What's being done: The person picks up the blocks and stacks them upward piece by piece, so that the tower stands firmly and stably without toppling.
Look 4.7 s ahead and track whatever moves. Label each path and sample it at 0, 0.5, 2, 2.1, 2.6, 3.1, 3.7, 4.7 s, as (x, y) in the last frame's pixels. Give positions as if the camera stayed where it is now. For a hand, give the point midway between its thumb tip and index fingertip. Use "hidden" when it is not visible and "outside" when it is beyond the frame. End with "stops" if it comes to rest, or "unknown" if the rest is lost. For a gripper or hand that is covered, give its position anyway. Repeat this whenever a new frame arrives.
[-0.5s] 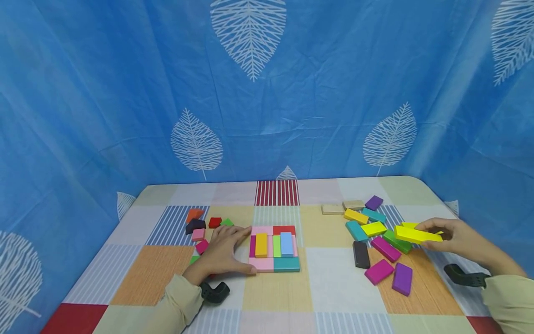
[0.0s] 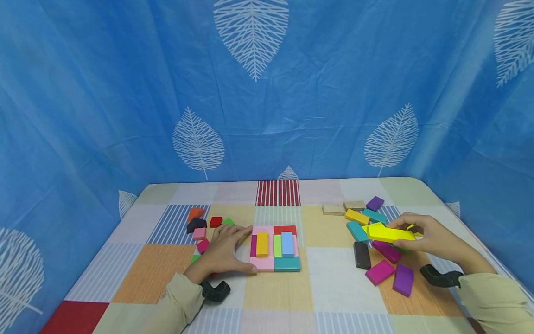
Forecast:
long yellow block: (392, 235) (362, 232) (281, 231) (278, 231) stops
right hand: (395, 238) (364, 236) (283, 235) (281, 235) (276, 235) (276, 236) (289, 226) (401, 206)

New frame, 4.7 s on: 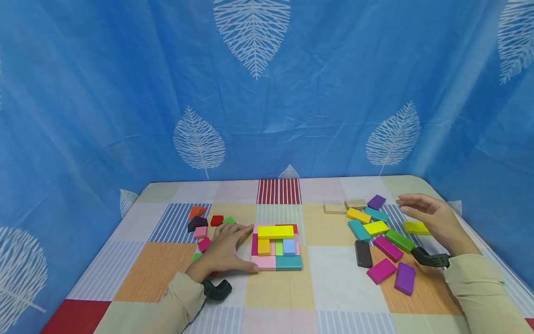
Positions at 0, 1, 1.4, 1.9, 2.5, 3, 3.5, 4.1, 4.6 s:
long yellow block: (418, 228) (425, 225) (408, 212) (377, 216) (326, 235) (292, 241) (277, 243) stops
right hand: (403, 205) (437, 228) (417, 218) (386, 220) (335, 238) (300, 244) (285, 245) (287, 246) (291, 241)

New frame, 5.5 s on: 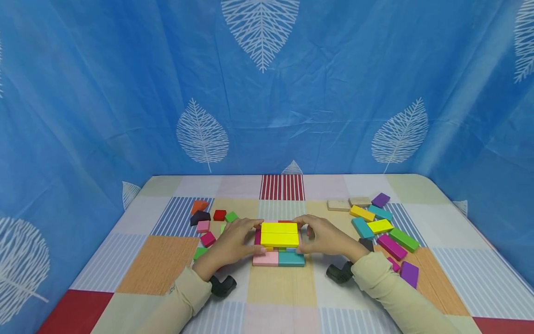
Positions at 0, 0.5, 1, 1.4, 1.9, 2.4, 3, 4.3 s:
plain wooden block: (338, 205) (338, 205) (338, 205) (338, 205) (338, 205) (336, 205) (318, 223) (275, 232)
right hand: (296, 238) (296, 237) (296, 237) (296, 237) (297, 236) (338, 203) (321, 226) (284, 226)

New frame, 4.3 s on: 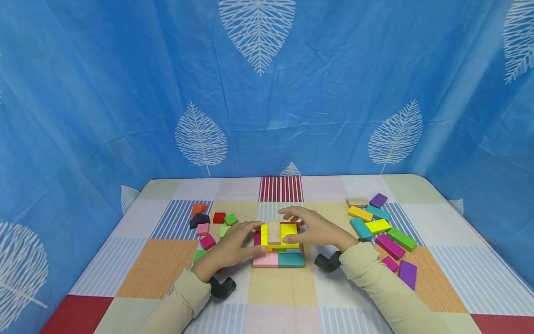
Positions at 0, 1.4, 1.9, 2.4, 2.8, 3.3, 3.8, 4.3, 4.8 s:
teal block: (360, 229) (333, 220) (298, 230) (288, 232) stops
golden yellow block: (360, 213) (360, 213) (360, 213) (360, 213) (360, 213) (359, 214) (358, 215) (312, 211) (282, 222)
right hand: (284, 227) (335, 222) (299, 231) (289, 235) (289, 235) (322, 211) (360, 221) (316, 214) (287, 222)

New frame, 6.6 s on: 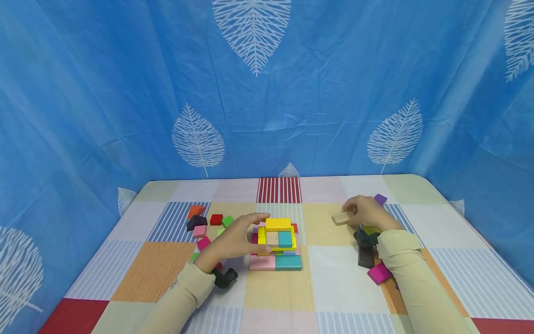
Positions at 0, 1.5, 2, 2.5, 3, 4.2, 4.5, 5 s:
plain wooden block: (342, 218) (276, 235) stops
black block: (365, 257) (365, 257) (365, 257) (365, 257) (365, 257) (292, 216) (281, 218) (278, 218)
right hand: (348, 219) (289, 239) (287, 231) (307, 227) (366, 246) (302, 218) (291, 219) (286, 220)

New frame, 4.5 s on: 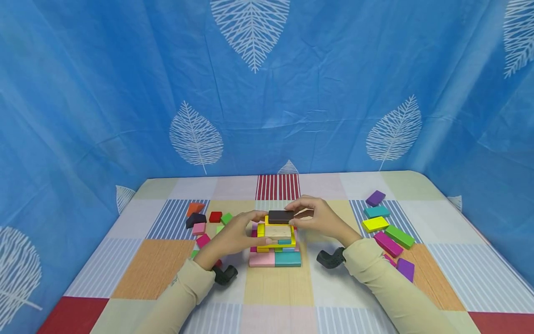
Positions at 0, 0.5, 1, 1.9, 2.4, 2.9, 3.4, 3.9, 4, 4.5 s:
magenta block: (390, 260) (390, 260) (387, 263) (382, 268) (358, 257) (308, 231) (283, 230) (278, 228) stops
right hand: (290, 217) (286, 219) (310, 217) (388, 266) (364, 261) (316, 236) (294, 233) (291, 229) (290, 226) (290, 225)

